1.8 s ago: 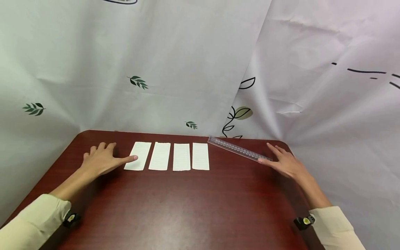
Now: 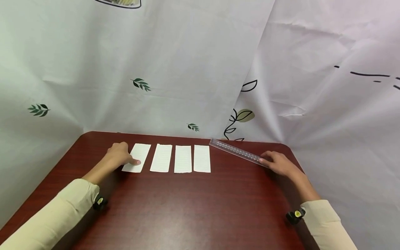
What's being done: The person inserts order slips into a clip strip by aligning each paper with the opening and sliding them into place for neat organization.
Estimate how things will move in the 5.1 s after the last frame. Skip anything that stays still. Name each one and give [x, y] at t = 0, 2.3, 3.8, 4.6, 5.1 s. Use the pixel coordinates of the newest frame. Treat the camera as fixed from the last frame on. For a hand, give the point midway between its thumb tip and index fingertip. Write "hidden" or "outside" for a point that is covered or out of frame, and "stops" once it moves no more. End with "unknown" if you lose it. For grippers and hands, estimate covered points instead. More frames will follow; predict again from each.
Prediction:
white paper order slip: [136, 158] [132, 155] [142, 148] [160, 150] [169, 150]
left hand: [128, 161] [118, 151] [130, 147] [148, 148] [159, 150]

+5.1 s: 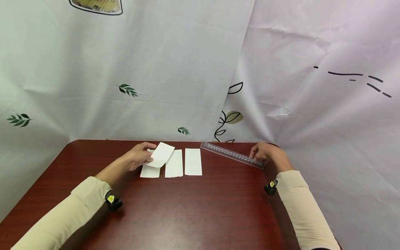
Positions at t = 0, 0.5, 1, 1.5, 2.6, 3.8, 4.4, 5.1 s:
white paper order slip: [159, 155] [164, 154] [170, 153] [178, 153] [191, 155] [201, 157] [205, 156] [206, 155]
left hand: [149, 154] [154, 155] [160, 153] [168, 154] [183, 156] [193, 156] [197, 156] [199, 155]

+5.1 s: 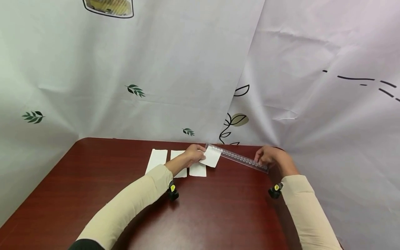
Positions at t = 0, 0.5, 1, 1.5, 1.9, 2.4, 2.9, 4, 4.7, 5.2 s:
white paper order slip: [211, 157] [211, 157] [212, 156] [215, 159] [217, 162] [221, 164] [226, 165] [233, 168] [238, 170] [241, 172]
left hand: [203, 156] [205, 152] [206, 153] [209, 154] [212, 156] [216, 158] [220, 160] [227, 162] [230, 165] [234, 167]

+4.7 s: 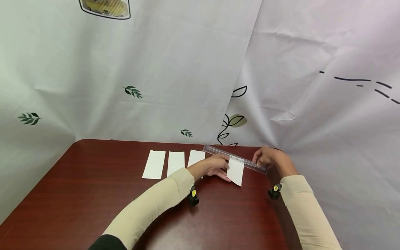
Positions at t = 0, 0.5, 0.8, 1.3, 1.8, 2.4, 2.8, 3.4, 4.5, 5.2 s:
white paper order slip: [236, 172] [239, 173] [241, 174] [244, 174] [246, 176] [252, 178] [255, 179] stops
left hand: [228, 166] [232, 168] [235, 169] [236, 170] [239, 170] [245, 171] [248, 172] [249, 173] [243, 176] [224, 173]

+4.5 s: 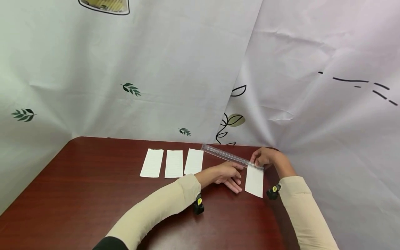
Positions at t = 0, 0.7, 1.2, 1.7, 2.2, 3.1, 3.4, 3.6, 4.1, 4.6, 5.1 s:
white paper order slip: [152, 163] [152, 163] [152, 163] [152, 163] [152, 163] [152, 164] [150, 164] [149, 164] [148, 161] [147, 158] [147, 156]
left hand: [241, 175] [222, 172] [208, 170] [190, 164] [171, 161] [151, 158] [147, 158] [146, 158] [147, 156] [141, 152] [142, 150]

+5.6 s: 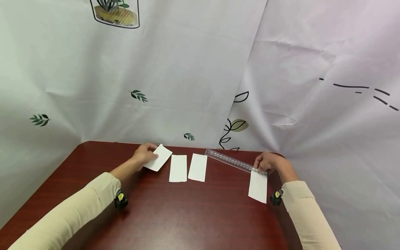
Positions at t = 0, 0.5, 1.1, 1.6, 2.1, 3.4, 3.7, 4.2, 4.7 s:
white paper order slip: [158, 158] [170, 159] [183, 160] [190, 162] [197, 160] [208, 162] stops
left hand: [152, 153] [164, 155] [179, 157] [186, 158] [192, 157] [202, 160] stops

